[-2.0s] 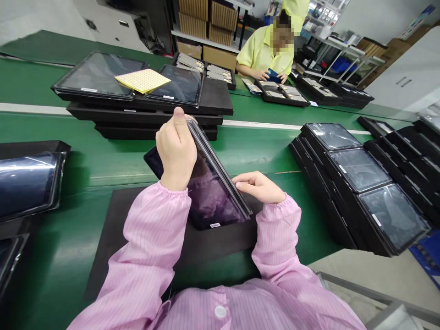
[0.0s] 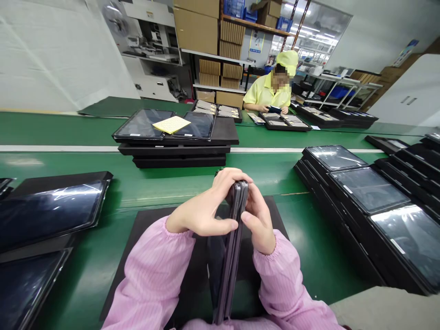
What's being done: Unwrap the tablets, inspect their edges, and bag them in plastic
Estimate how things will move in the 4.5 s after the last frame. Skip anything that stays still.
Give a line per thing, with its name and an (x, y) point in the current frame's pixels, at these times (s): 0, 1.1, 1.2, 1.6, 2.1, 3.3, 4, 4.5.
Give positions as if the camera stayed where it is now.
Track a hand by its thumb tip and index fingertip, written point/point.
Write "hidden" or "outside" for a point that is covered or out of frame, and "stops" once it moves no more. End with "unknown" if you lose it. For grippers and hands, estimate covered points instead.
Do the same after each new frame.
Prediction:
grey tablet in clear plastic: (234, 247) (233, 265) (232, 265) (229, 265) (229, 266) (230, 266) (227, 270) (221, 274)
grey tablet in clear plastic: (223, 247) (221, 266) (221, 266) (218, 266) (217, 267) (218, 267) (215, 271) (210, 275)
left hand: (233, 222)/(249, 184) (233, 249)/(250, 198) (234, 246)/(249, 198) (237, 242)/(243, 196) (228, 247)/(245, 200) (242, 231)/(247, 200) (241, 237)/(247, 206) (232, 237)/(242, 209)
right hand: (239, 212)/(235, 178) (241, 228)/(239, 187) (238, 230)/(238, 186) (232, 242)/(237, 183) (233, 246)/(236, 186) (241, 221)/(241, 190) (237, 233)/(241, 194) (223, 250)/(237, 194)

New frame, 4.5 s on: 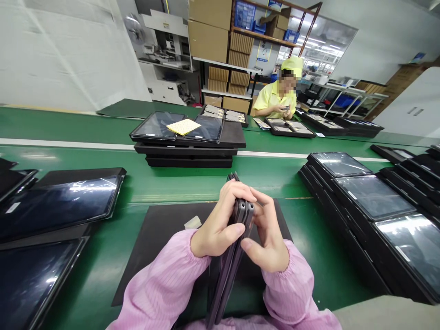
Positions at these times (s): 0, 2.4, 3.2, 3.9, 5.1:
grey tablet in clear plastic: (234, 260) (219, 263) (214, 219) (221, 216) (208, 222)
grey tablet in clear plastic: (224, 260) (210, 263) hidden hidden hidden
left hand: (246, 227)/(252, 205) (227, 238)/(224, 204) (200, 243)/(206, 224) (199, 243)/(205, 233) (196, 245)/(194, 233)
right hand: (235, 241)/(247, 191) (221, 215)/(214, 198) (236, 207)/(241, 212) outside/(187, 327) outside

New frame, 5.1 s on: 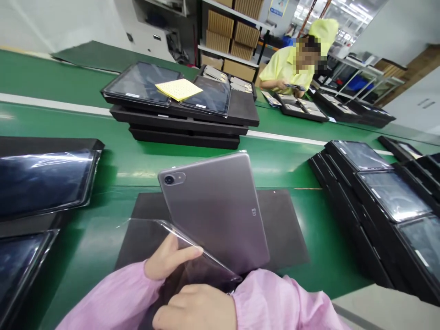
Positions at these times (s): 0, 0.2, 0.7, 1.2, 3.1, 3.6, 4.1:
grey tablet in clear plastic: (214, 214) (214, 215) (215, 206) (219, 207) (306, 218) (277, 218) (279, 220)
grey tablet in clear plastic: hidden hidden hidden hidden (184, 219) (193, 221) (202, 222)
right hand: outside outside outside (182, 298)/(182, 301) (328, 237)/(326, 227) (269, 246)/(262, 224) (243, 216)/(238, 216)

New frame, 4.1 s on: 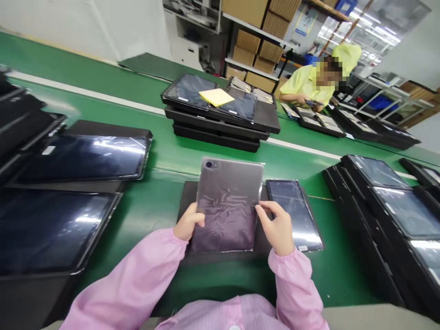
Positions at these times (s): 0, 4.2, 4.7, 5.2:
left hand: (200, 218)/(205, 210) (199, 236)/(210, 220) unknown
right hand: (262, 205)/(257, 206) (185, 316)/(197, 306) (186, 311)/(197, 306) (210, 252)/(212, 263)

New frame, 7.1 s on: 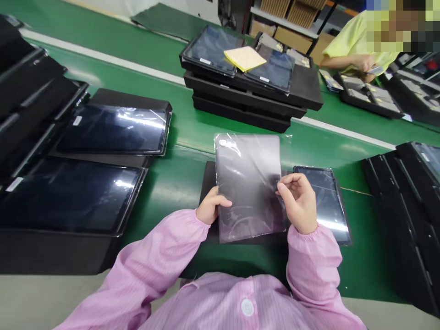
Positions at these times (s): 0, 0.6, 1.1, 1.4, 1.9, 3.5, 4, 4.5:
grey tablet in clear plastic: (324, 204) (324, 204) (324, 204) (324, 204) (324, 204) (297, 210) (425, 225) outside
black foam tray: (275, 211) (275, 211) (275, 211) (275, 211) (275, 211) (259, 204) (351, 192) outside
right hand: (280, 183)/(284, 184) (273, 198)/(271, 193) (270, 199)/(267, 195) (269, 200)/(268, 195) (271, 203)/(270, 195) (325, 214)/(319, 216) outside outside

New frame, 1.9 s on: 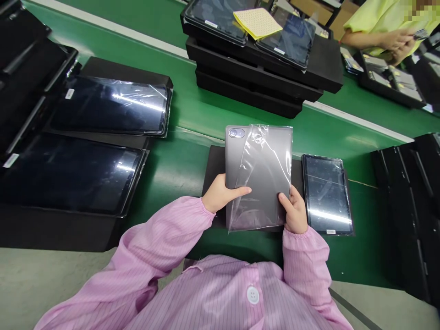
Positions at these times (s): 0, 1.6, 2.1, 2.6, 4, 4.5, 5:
grey tablet in clear plastic: (327, 194) (301, 200) (439, 221) outside outside hidden hidden
grey tablet in clear plastic: (258, 177) hidden hidden hidden outside hidden hidden
black foam tray: (280, 189) (265, 193) (376, 188) outside outside hidden hidden
black foam tray: (89, 142) (89, 142) (89, 142) (89, 142) (89, 142) (89, 171) (88, 195)
dark-screened tablet in clear plastic: (74, 174) hidden hidden hidden hidden (31, 216) outside
dark-screened tablet in clear plastic: (111, 106) (111, 106) (111, 106) (111, 106) (111, 106) (121, 101) (97, 111)
right hand: (278, 192)/(276, 184) (329, 206)/(322, 208) outside outside unknown

